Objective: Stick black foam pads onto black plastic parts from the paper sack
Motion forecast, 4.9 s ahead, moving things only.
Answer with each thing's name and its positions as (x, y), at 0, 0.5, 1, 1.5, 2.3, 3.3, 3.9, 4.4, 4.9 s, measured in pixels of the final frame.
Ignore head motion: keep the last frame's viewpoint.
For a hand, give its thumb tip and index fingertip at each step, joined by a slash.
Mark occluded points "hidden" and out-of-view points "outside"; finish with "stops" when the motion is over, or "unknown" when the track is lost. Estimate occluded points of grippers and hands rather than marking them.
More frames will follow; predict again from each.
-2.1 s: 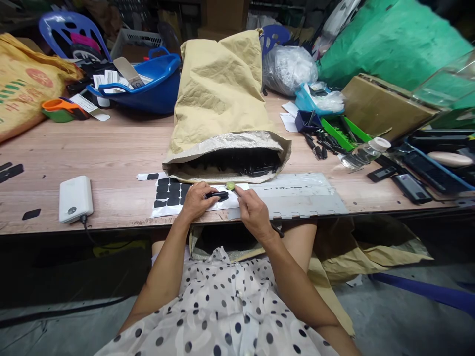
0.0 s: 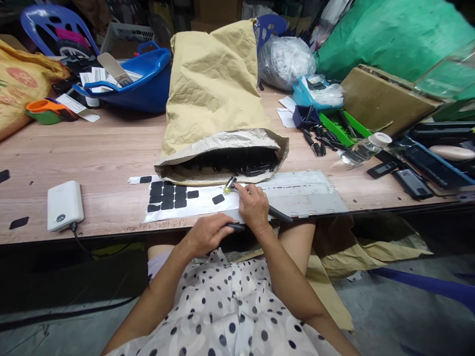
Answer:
small hammer with yellow-tipped head and black handle: (234, 187) (234, 186) (235, 186) (233, 187) (235, 186) (224, 194) (239, 187) stops
black plastic part: hidden hidden hidden hidden (215, 198) (213, 197) (216, 197) (216, 196) (222, 205)
left hand: (230, 227)/(234, 226) (223, 240)/(229, 233) (230, 188)/(230, 192) (218, 171)/(215, 168) (213, 201)/(215, 196) (214, 198)/(217, 195) (214, 200)/(216, 194) (212, 197)/(215, 197) (218, 206)/(220, 208)
right hand: (242, 195)/(234, 184) (243, 194)/(234, 185) (242, 195)/(234, 185) (243, 194)/(233, 185) (244, 194)/(235, 184) (233, 203)/(221, 192) (248, 192)/(239, 185) stops

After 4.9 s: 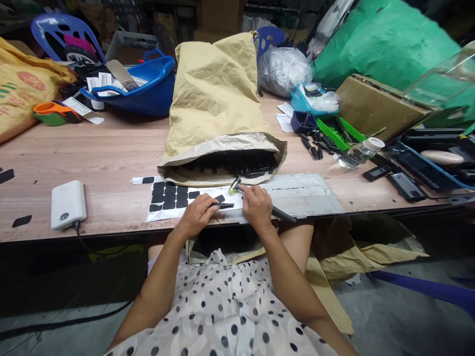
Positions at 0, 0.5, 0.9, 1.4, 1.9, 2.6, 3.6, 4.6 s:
small hammer with yellow-tipped head and black handle: (238, 187) (238, 187) (239, 188) (237, 188) (237, 187) (239, 186) (226, 195) (235, 187)
black plastic part: hidden hidden hidden hidden (208, 176) (212, 197) stops
left hand: (218, 206)/(220, 209) (219, 240)/(223, 239) (237, 241)/(235, 247) (206, 167)/(202, 170) (210, 179)/(208, 179) (214, 199)/(215, 195) (214, 199)/(216, 195) (212, 193)/(213, 198)
right hand: (246, 195)/(239, 186) (246, 195)/(239, 186) (246, 195)/(238, 186) (246, 195)/(238, 187) (246, 195)/(238, 186) (247, 194)/(238, 183) (234, 201)/(223, 191) (242, 196)/(235, 186)

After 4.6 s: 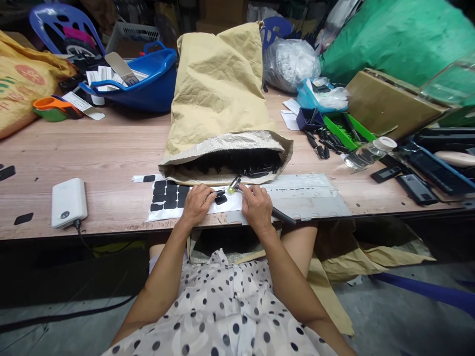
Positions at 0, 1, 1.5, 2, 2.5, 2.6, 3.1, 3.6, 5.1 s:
small hammer with yellow-tipped head and black handle: (237, 187) (236, 187) (236, 186) (237, 187) (241, 189) (241, 189) (227, 191) (230, 194) (241, 186)
black plastic part: hidden hidden hidden (213, 184) (217, 194) (218, 194) (216, 195) (216, 195) (238, 242)
left hand: (213, 192)/(215, 197) (233, 247)/(234, 245) (207, 170)/(202, 169) (211, 189)/(210, 187) (218, 198)/(220, 192) (218, 199)/(221, 192) (218, 199)/(219, 194) (218, 199)/(220, 194) (233, 242)/(236, 239)
right hand: (245, 196)/(237, 185) (244, 194)/(237, 185) (245, 194)/(237, 185) (243, 193)/(245, 192) (246, 199)/(243, 194) (245, 199)/(241, 190) (235, 202)/(224, 188) (240, 201)/(229, 189) (249, 195)/(242, 184)

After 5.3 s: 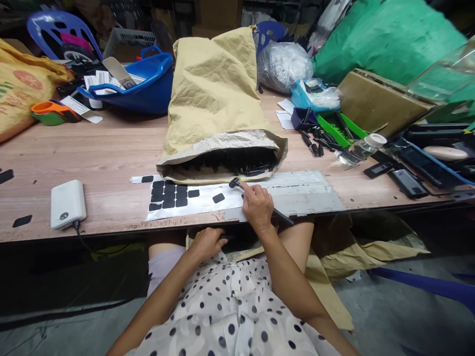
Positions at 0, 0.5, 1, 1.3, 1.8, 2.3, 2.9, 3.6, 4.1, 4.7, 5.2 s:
small hammer with yellow-tipped head and black handle: (238, 185) (250, 189) (245, 191) (237, 186) (231, 187) (220, 193) (236, 183) stops
black plastic part: hidden hidden (256, 169) (212, 181) (214, 193) (211, 194) (216, 195) (215, 195) (235, 241) hidden hidden
left hand: (223, 241)/(226, 241) (253, 191)/(254, 192) (248, 175)/(249, 172) (212, 184)/(211, 182) (214, 197)/(214, 193) (215, 198)/(214, 194) (214, 198)/(214, 194) (215, 198)/(215, 195) (230, 241)/(233, 239) (229, 245)/(229, 245) (199, 132)/(201, 144)
right hand: (247, 194)/(240, 183) (245, 195)/(241, 190) (244, 195)/(239, 190) (245, 193)/(237, 185) (238, 197)/(228, 184) (230, 199)/(218, 187) (244, 192)/(234, 181) stops

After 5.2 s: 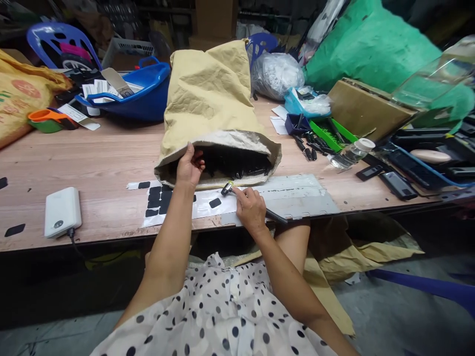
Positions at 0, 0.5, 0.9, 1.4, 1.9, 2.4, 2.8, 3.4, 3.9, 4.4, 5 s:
small hammer with yellow-tipped head and black handle: (232, 190) (233, 190) (232, 190) (232, 190) (236, 187) (216, 200) (225, 199) (238, 188) stops
black plastic part: hidden hidden hidden (207, 189) (213, 199) (208, 199) (212, 200) (215, 201) (231, 249) hidden hidden
left hand: (196, 139)/(198, 149) (196, 160)/(193, 156) (199, 175)/(193, 173) (205, 191)/(208, 187) (215, 203)/(214, 198) (216, 202)/(212, 202) (215, 202)/(215, 199) (214, 204)/(215, 200) (232, 256)/(231, 251) (224, 246)/(226, 244) (212, 174)/(207, 177)
right hand: (240, 197)/(232, 188) (241, 198)/(232, 189) (241, 198)/(232, 188) (241, 197)/(233, 188) (241, 197)/(233, 183) (225, 209)/(213, 195) (232, 206)/(222, 193) (245, 194)/(238, 185) stops

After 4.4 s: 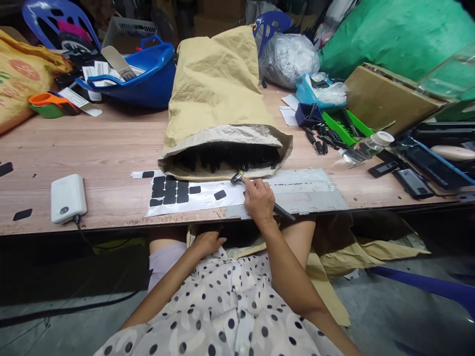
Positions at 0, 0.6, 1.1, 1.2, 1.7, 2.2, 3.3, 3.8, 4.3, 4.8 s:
small hammer with yellow-tipped head and black handle: (241, 180) (241, 179) (242, 180) (241, 179) (226, 186) (227, 187) (238, 183) stops
left hand: (226, 238)/(228, 236) (216, 166)/(210, 168) (215, 194)/(215, 191) (215, 195)/(216, 191) (216, 196)/(216, 191) (215, 195)/(216, 191) (221, 200)/(223, 198) (219, 238)/(227, 235) (231, 177)/(233, 175) (228, 171)/(229, 168)
right hand: (248, 188)/(241, 178) (247, 188)/(240, 178) (248, 188)/(241, 178) (249, 187)/(242, 177) (232, 194)/(221, 183) (235, 195)/(223, 184) (247, 189)/(239, 182) stops

